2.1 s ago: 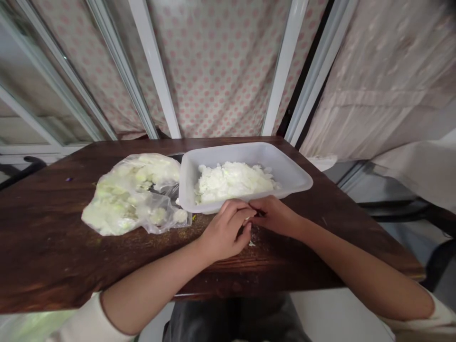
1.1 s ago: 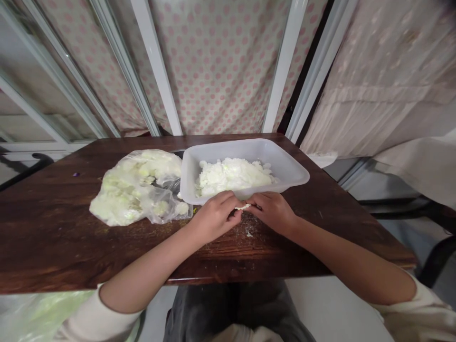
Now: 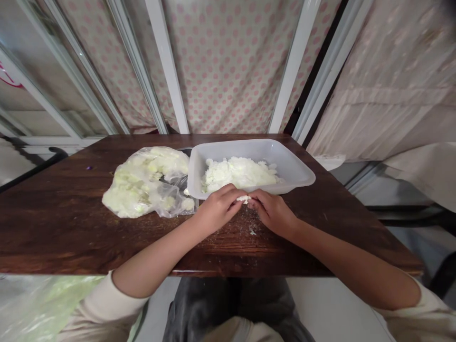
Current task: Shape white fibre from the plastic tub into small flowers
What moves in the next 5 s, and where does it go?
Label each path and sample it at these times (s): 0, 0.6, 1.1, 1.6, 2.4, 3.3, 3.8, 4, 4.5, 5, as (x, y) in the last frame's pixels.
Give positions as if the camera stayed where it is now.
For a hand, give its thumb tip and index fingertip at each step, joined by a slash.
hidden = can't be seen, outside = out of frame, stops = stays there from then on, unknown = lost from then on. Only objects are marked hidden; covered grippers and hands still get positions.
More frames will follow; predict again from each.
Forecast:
small stack of white fibre petals: (244, 199) (244, 201) (246, 203) (243, 212) (253, 212) (247, 211) stops
thin white fibre petal: hidden hidden hidden hidden hidden hidden (252, 197) (259, 191) (279, 170) hidden
left hand: (239, 201)/(249, 197) (239, 202)/(246, 199) (242, 202)/(245, 204) (247, 201)/(242, 214) (256, 212)/(252, 218) (246, 198)/(247, 214) (257, 209)/(253, 215) (257, 210)/(250, 219) (258, 211)/(248, 220) (261, 214)/(251, 223)
right hand: (251, 201)/(249, 203) (248, 209)/(248, 205) (253, 205)/(250, 208) (249, 207)/(253, 216) (263, 194)/(269, 209) (254, 206)/(250, 207) (256, 197)/(262, 202) (258, 185)/(265, 182) (277, 167)/(278, 168) (275, 168)/(280, 162)

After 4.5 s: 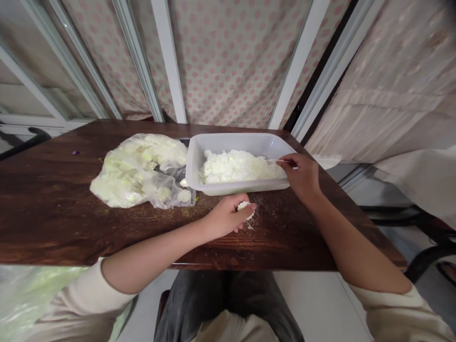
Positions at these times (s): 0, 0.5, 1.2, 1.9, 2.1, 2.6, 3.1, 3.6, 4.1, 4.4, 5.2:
small stack of white fibre petals: (245, 209) (247, 206) (246, 211) (244, 204) (245, 203) (247, 201) (249, 213) (250, 209) (256, 218) (252, 214) (242, 203)
left hand: (259, 205)/(248, 214) (262, 208)/(250, 217) (253, 199)/(246, 206) (245, 185)/(245, 208) (250, 192)/(247, 206) (251, 191)/(254, 196) (252, 206)/(258, 211) (252, 199)/(257, 201) (261, 210)/(264, 216) (258, 204)/(257, 215) (246, 194)/(245, 204)
right hand: (279, 161)/(280, 163) (277, 162)/(282, 156) (249, 215)/(247, 209) (256, 204)/(246, 202) (255, 202)/(249, 201) (254, 204)/(256, 203) (276, 164)/(278, 173) (272, 167)/(278, 178) (275, 166)/(277, 172) (278, 162)/(284, 176) (251, 205)/(244, 204)

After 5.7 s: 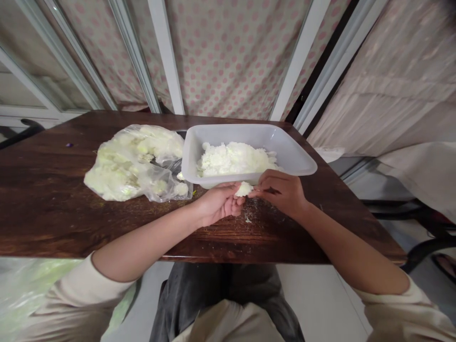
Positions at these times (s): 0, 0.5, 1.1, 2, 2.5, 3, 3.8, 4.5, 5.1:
small stack of white fibre petals: (244, 190) (243, 190) (239, 192) (243, 193) (238, 193) (235, 195) (237, 202) (239, 205) (240, 205)
left hand: (243, 184)/(244, 191) (242, 184)/(243, 193) (242, 188)/(242, 196) (245, 186)/(244, 195) (243, 188)/(239, 195) (241, 186)/(235, 195) (244, 186)/(236, 207) stops
right hand: (253, 191)/(259, 195) (268, 173)/(272, 178) (257, 197)/(249, 185) (260, 178)/(258, 179) (258, 186)/(255, 177) (244, 204)/(235, 197) (243, 201)/(239, 192) (264, 178)/(262, 182) (282, 152)/(298, 167)

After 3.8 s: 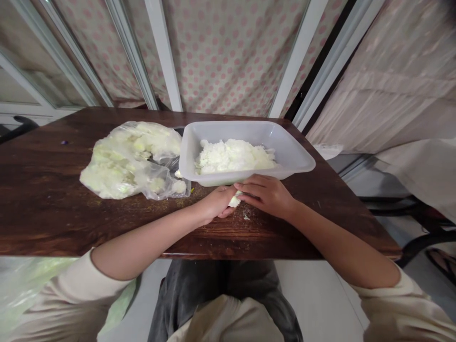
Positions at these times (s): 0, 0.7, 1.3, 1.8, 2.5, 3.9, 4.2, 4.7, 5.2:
small stack of white fibre petals: (234, 199) (237, 202) (238, 202) (240, 205) (237, 202) (242, 193) (245, 194) (237, 192) (240, 193)
left hand: (242, 183)/(234, 205) (245, 180)/(230, 206) (244, 181)/(232, 206) (247, 186)/(234, 202) (245, 184)/(233, 200) (245, 185)/(241, 202) (247, 185)/(243, 200) (242, 183)/(236, 195) (240, 189)/(237, 197)
right hand: (240, 198)/(236, 189) (261, 175)/(260, 179) (280, 149)/(295, 164) (285, 148)/(283, 147) (274, 151)/(280, 163) (250, 194)/(255, 199) (253, 196)/(259, 198) (247, 192)/(241, 170) (250, 191)/(243, 192)

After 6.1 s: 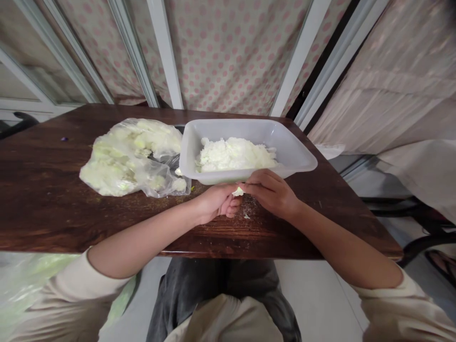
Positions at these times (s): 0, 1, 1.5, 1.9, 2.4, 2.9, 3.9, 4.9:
small stack of white fibre petals: (239, 191) (244, 189) (248, 185) (247, 187) stops
left hand: (243, 185)/(239, 194) (246, 184)/(239, 193) (250, 188)/(242, 190) (251, 192)/(240, 193) (246, 193)/(238, 192) (241, 189)/(238, 196) (246, 196)/(239, 198) (246, 190)/(239, 203)
right hand: (248, 192)/(240, 192) (245, 193)/(255, 191) (252, 187)/(254, 203) (252, 188)/(256, 203) (246, 193)/(253, 198) (247, 187)/(253, 196) stops

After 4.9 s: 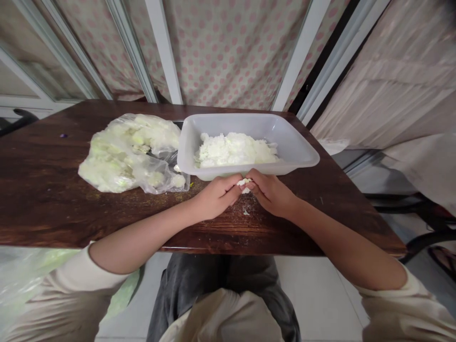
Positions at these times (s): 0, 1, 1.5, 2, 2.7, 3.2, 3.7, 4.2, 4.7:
small stack of white fibre petals: (244, 184) (244, 184) (245, 185) (249, 192) (250, 193) (249, 194) (245, 189) stops
thin white fibre petal: hidden (249, 193) (292, 153) (284, 149) (294, 157) hidden hidden hidden hidden
left hand: (245, 185)/(238, 198) (243, 182)/(237, 197) (245, 184)/(239, 199) (250, 192)/(242, 205) (251, 193)/(241, 206) (250, 192)/(238, 206) (242, 190)/(234, 201) (245, 190)/(240, 193) (245, 183)/(241, 197)
right hand: (246, 185)/(250, 189) (244, 187)/(248, 192) (302, 141)/(299, 154) (291, 136)/(292, 145) (295, 134)/(304, 138) (280, 145)/(288, 145) (247, 197)/(258, 198) (246, 191)/(252, 197) (249, 188)/(246, 197)

